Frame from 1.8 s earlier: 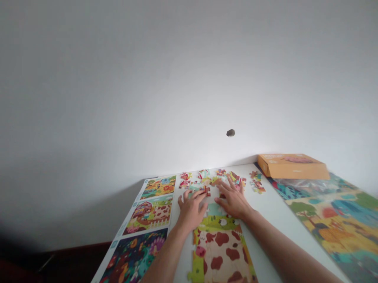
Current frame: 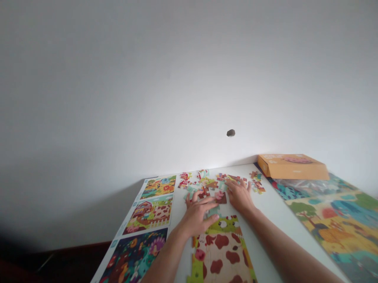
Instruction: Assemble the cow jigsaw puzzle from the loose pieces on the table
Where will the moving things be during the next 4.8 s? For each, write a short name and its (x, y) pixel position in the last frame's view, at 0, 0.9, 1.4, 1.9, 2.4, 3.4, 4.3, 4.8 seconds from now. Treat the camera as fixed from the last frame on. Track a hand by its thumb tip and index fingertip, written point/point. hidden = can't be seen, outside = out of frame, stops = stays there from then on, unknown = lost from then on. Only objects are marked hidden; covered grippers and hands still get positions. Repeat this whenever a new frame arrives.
light blue sky puzzle piece: hidden (227, 188) (228, 188) (220, 201) (216, 203) (206, 195) (206, 203) (207, 205)
left hand: (218, 217)/(219, 206) (217, 218)/(216, 196) (218, 222)/(219, 203) (217, 221)/(217, 200) (214, 211)/(217, 201) (198, 195)/(198, 198) unknown
right hand: (231, 191)/(225, 184) (231, 193)/(225, 183) (231, 190)/(226, 180) (222, 198)/(221, 197) (220, 198)/(219, 197) (222, 215)/(214, 196) (218, 216)/(212, 202) (218, 216)/(211, 205)

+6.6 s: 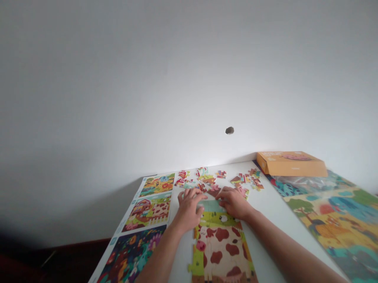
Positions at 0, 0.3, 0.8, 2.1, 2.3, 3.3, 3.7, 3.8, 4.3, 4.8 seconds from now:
left hand: (202, 209)/(208, 200) (218, 231)/(223, 209) (212, 232)/(222, 211) (191, 198)/(191, 189) (194, 195)/(193, 184) (192, 196)/(191, 188) (193, 196)/(192, 188) (193, 197)/(192, 188) (190, 196)/(189, 189) (190, 196)/(189, 188)
right hand: (221, 203)/(215, 201) (224, 198)/(217, 197) (224, 198)/(220, 198) (219, 194)/(215, 188) (216, 196)/(211, 189) (223, 190)/(220, 183) (225, 190)/(221, 182) (225, 190)/(221, 182) (226, 187)/(224, 184) (228, 186)/(225, 182)

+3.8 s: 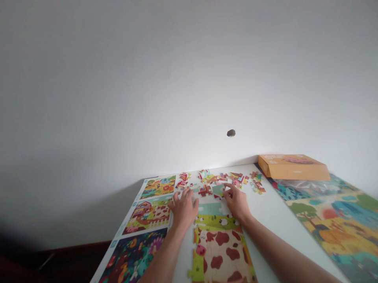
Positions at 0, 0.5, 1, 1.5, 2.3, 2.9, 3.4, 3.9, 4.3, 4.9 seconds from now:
sky puzzle piece with small red patch: (194, 192) (194, 192) (195, 192) (193, 193) (203, 192) (212, 197) (223, 196) (221, 204) stops
left hand: (195, 199)/(194, 191) (191, 199)/(190, 191) (191, 199)/(190, 190) (191, 199)/(188, 193) (199, 192)/(198, 193) (205, 197)/(207, 195) (209, 217)/(213, 198) (205, 216)/(212, 198) (206, 216)/(213, 201) (206, 216)/(216, 208)
right hand: (226, 192)/(222, 184) (227, 189)/(225, 186) (230, 188)/(226, 184) (229, 190)/(226, 188) (217, 194)/(215, 193) (218, 194)/(218, 199) (229, 191)/(226, 189) (228, 200)/(223, 197) (226, 201)/(223, 199) (225, 202)/(223, 200)

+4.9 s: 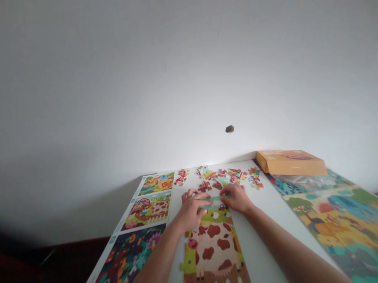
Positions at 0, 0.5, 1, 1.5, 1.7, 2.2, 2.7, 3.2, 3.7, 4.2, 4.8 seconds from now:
partly assembled cow puzzle: (214, 241) (214, 241) (214, 241) (215, 240) (217, 238) (225, 242) (229, 240) stops
light blue sky puzzle piece: hidden hidden hidden (201, 203) (202, 202) (208, 204) stops
red barn puzzle piece: (204, 186) (204, 186) (204, 186) (204, 186) (204, 186) (204, 186) (204, 186) (205, 186) (201, 187) (191, 186) (191, 184)
left hand: (204, 211)/(214, 203) (202, 211)/(219, 207) (201, 207)/(214, 210) (187, 202)/(197, 201) (188, 204)/(198, 203) (194, 208)/(206, 209) (197, 208)/(209, 211) (202, 203)/(208, 195) (202, 200)/(204, 192) (196, 197)/(196, 190) (205, 204)/(205, 191)
right hand: (223, 198)/(221, 196) (219, 200)/(216, 201) (219, 198)/(215, 198) (216, 215)/(210, 206) (220, 212)/(213, 205) (223, 211)/(217, 203) (218, 211)/(213, 200) (220, 210)/(214, 200) (221, 207)/(215, 199) (226, 190)/(224, 186) (224, 190)/(223, 181)

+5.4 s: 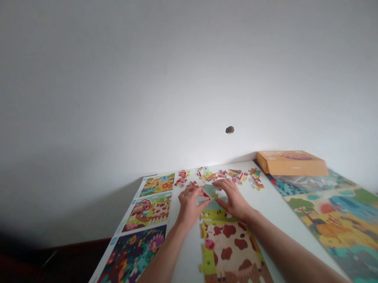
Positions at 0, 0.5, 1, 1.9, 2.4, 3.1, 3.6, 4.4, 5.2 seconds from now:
sky puzzle piece with red roof edge: (209, 192) (207, 192) (205, 189) (196, 184) (196, 183) (196, 183) hidden hidden hidden
pink and red puzzle piece: hidden hidden hidden (222, 183) (223, 185) (222, 184) (215, 188) (192, 188) (195, 185)
left hand: (206, 199)/(204, 187) (206, 198)/(202, 190) (202, 195)/(200, 189) (202, 199)/(202, 190) (205, 205)/(208, 197) (208, 206)/(211, 193) (208, 202)/(209, 189) (193, 194)/(192, 188) (197, 197)/(198, 190)
right hand: (218, 198)/(213, 186) (217, 198)/(212, 187) (218, 196)/(215, 185) (222, 196)/(216, 187) (226, 191)/(225, 182) (225, 187)/(225, 179) (215, 198)/(214, 182) (216, 202)/(215, 185) (226, 188)/(227, 178)

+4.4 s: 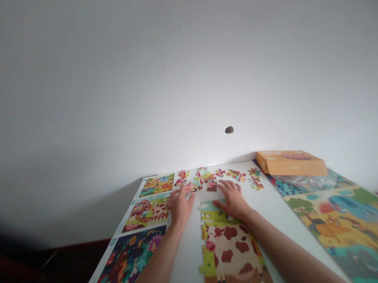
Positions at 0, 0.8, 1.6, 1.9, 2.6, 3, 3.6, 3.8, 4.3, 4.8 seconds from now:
left hand: (192, 194)/(191, 189) (196, 198)/(197, 191) (199, 199)/(200, 190) (198, 199)/(198, 189) (202, 202)/(204, 193) (203, 203)/(206, 194) (203, 203)/(206, 194) (203, 203)/(206, 194) (196, 198)/(196, 191) (196, 199)/(196, 191)
right hand: (215, 202)/(214, 185) (225, 189)/(227, 179) (225, 186)/(227, 178) (209, 187)/(206, 182) (211, 189)/(208, 185) (213, 185)/(212, 186) (215, 185)/(212, 186) (213, 185)/(210, 183) (211, 186)/(211, 184) (212, 186)/(213, 181)

